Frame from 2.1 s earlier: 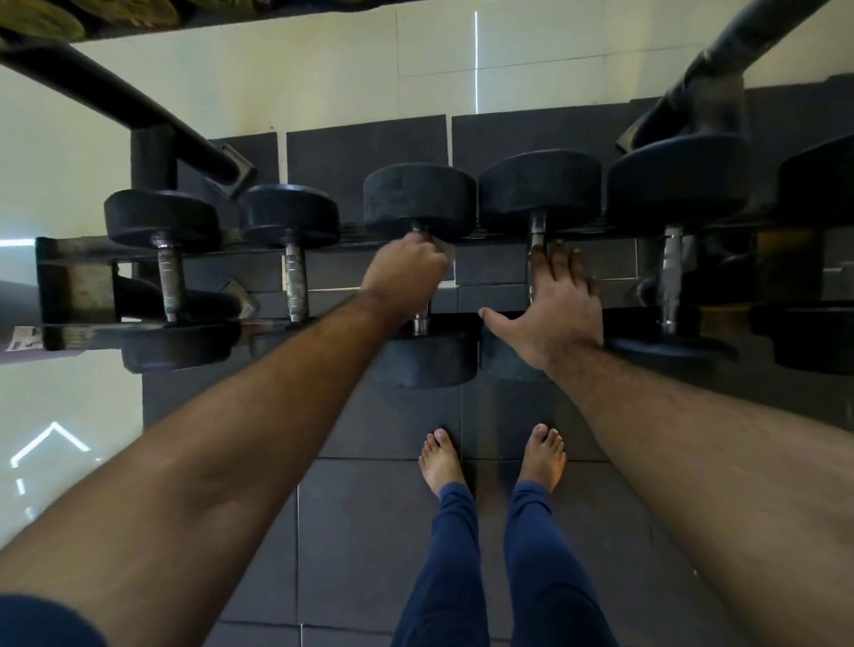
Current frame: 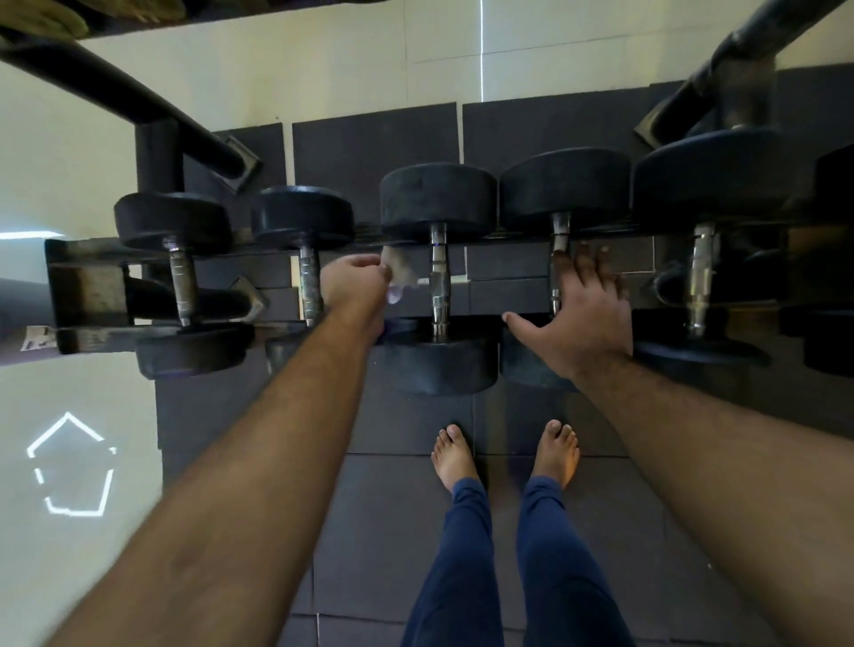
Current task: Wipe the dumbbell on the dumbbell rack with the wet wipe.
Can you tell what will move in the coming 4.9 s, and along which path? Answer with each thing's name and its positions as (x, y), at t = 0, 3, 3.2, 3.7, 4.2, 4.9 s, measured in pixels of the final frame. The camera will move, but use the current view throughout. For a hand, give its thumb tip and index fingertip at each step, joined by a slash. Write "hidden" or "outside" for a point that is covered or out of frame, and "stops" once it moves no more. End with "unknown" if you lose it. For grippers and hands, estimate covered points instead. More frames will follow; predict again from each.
white wet wipe: (396, 273) (427, 294) (417, 300) (535, 315) hidden hidden
left hand: (384, 282)/(385, 267) (411, 329)/(432, 325) (400, 322)/(424, 309) (518, 307)/(530, 297) unknown
right hand: (503, 312)/(566, 245) (506, 316)/(566, 247) (503, 316)/(566, 248) (534, 267)/(526, 275) unknown

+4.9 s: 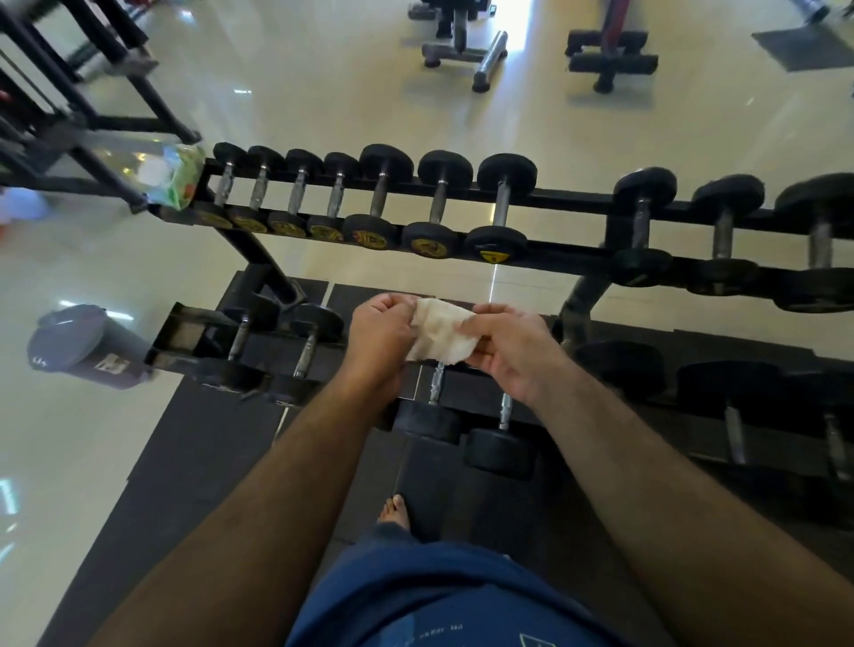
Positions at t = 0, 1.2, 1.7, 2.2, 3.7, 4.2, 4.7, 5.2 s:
white wet wipe: (442, 332) (432, 314) (424, 316) (418, 353) (457, 360) (437, 380) (436, 352) (422, 376)
left hand: (411, 308)/(422, 310) (398, 309)/(414, 307) (418, 317)/(415, 316) (411, 353)/(416, 350) (438, 364)/(449, 366) (431, 373)/(437, 374) (423, 357)/(428, 355) (411, 379)/(418, 373)
right hand: (456, 326)/(467, 312) (436, 309)/(432, 295) (465, 310)/(476, 310) (459, 388)/(497, 376) (461, 406)/(500, 387) stops

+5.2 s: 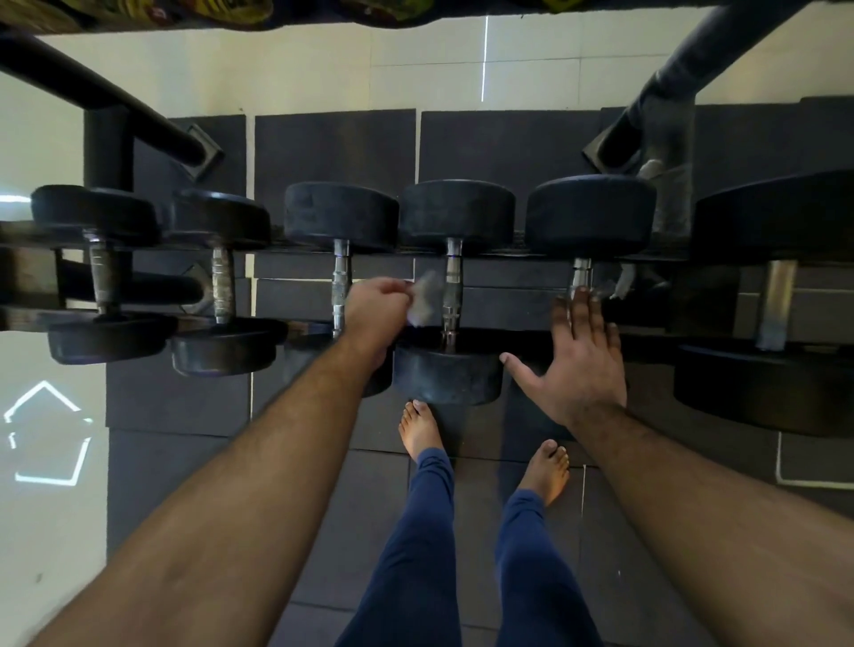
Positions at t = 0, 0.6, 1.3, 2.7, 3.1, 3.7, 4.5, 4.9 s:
white wet wipe: (426, 299) (430, 274) (422, 255) (572, 332) (607, 304) (568, 290) (577, 264) (582, 299)
left hand: (407, 306)/(419, 296) (425, 283)/(442, 263) (420, 257)/(414, 281) (543, 336)/(573, 305) (599, 304)/(596, 292) (573, 296)/(580, 292) (565, 289)/(563, 284) (586, 337)/(581, 324)
right hand: (503, 350)/(565, 294) (503, 351)/(562, 293) (503, 351)/(564, 292) (643, 371)/(671, 314) (712, 356)/(743, 293) (742, 356)/(760, 293) (738, 363)/(758, 296) (736, 363)/(766, 290)

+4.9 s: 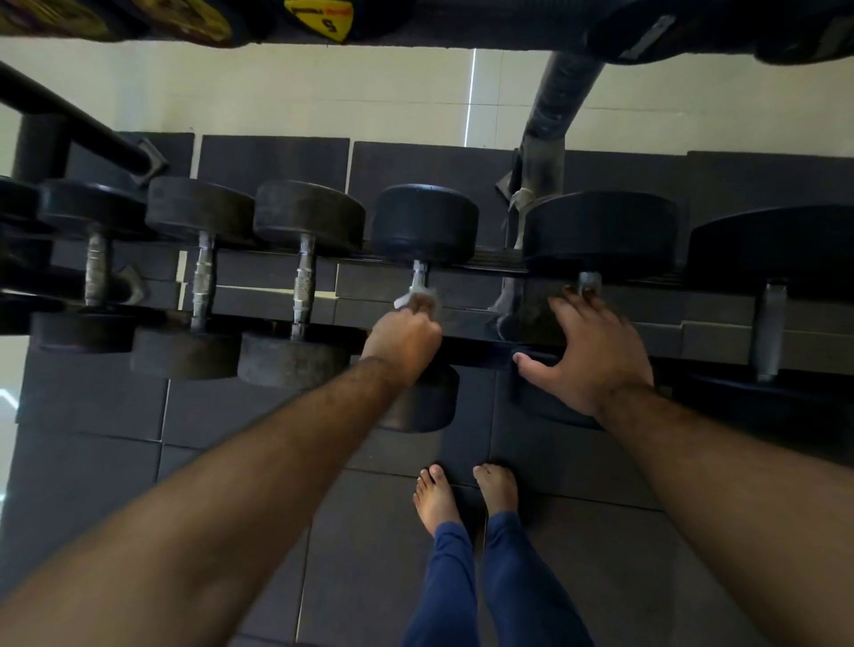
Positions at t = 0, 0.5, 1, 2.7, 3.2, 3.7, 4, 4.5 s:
white wet wipe: (415, 299) (410, 325) (406, 352) hidden (437, 278) (502, 320) (612, 337) (692, 337)
left hand: (414, 333)/(418, 324) (426, 362)/(424, 368) (385, 345)/(407, 349) unknown
right hand: (510, 353)/(555, 293) (510, 351)/(558, 287) (511, 351)/(558, 289) (513, 349)/(554, 291) (513, 351)/(553, 292) (538, 313)/(537, 296) (626, 331)/(620, 309) (774, 338)/(778, 305)

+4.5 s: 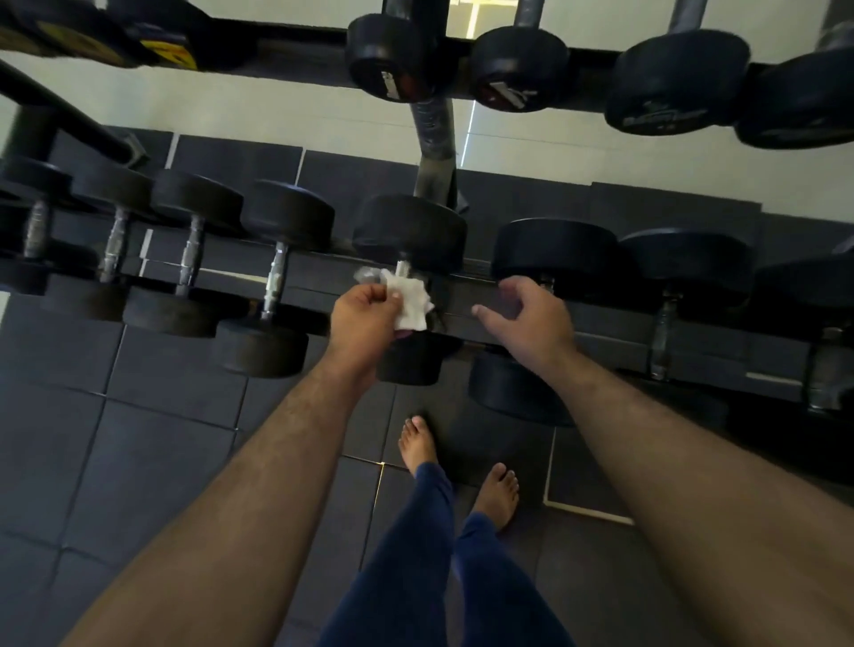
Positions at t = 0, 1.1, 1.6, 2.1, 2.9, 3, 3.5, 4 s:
white wet wipe: (407, 300) (391, 284) (409, 304) (419, 300) (395, 316) (392, 318) (382, 281) (376, 263)
left hand: (397, 295)/(401, 296) (375, 286)/(382, 283) (386, 301)/(407, 304) (390, 299)/(416, 295) (386, 307)/(392, 316) (383, 302)/(395, 313) (377, 290)/(384, 277) (376, 265)/(378, 271)
right hand: (475, 308)/(500, 289) (459, 329)/(512, 292) (457, 329)/(511, 295) stops

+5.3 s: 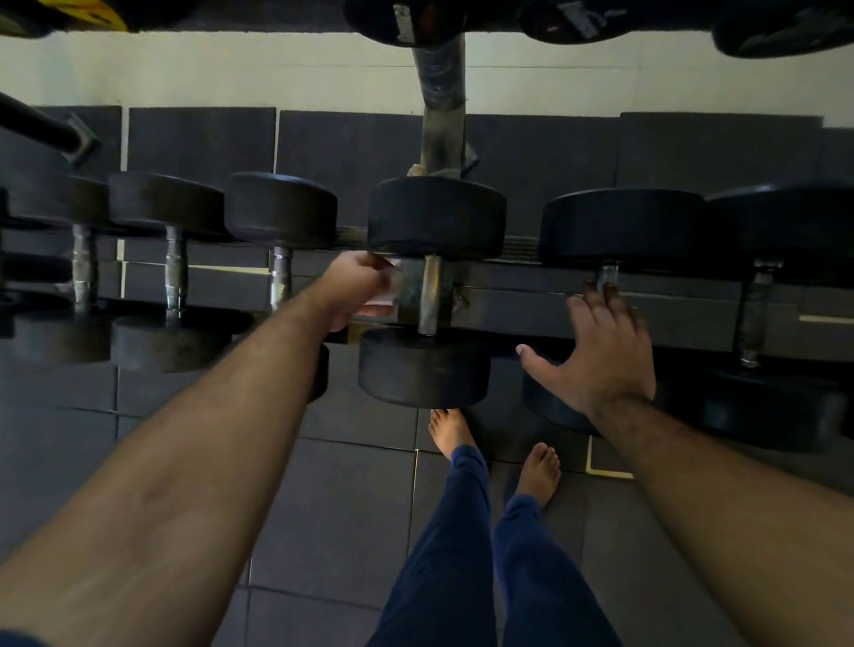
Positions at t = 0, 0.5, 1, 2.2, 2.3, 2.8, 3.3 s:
white wet wipe: (386, 287) (411, 310) (411, 314) (478, 295) (503, 306) (644, 343) (606, 318)
left hand: (395, 282)/(399, 278) (424, 288)/(436, 278) (420, 307)/(432, 306) (478, 283)/(477, 280) (503, 290)/(506, 290) (656, 340)/(633, 323) (612, 310)/(599, 310)
right hand: (516, 344)/(577, 298) (517, 345)/(575, 301) (516, 344)/(575, 298) (518, 344)/(573, 289) (523, 348)/(567, 291) (739, 383)/(762, 311) (714, 363)/(767, 299)

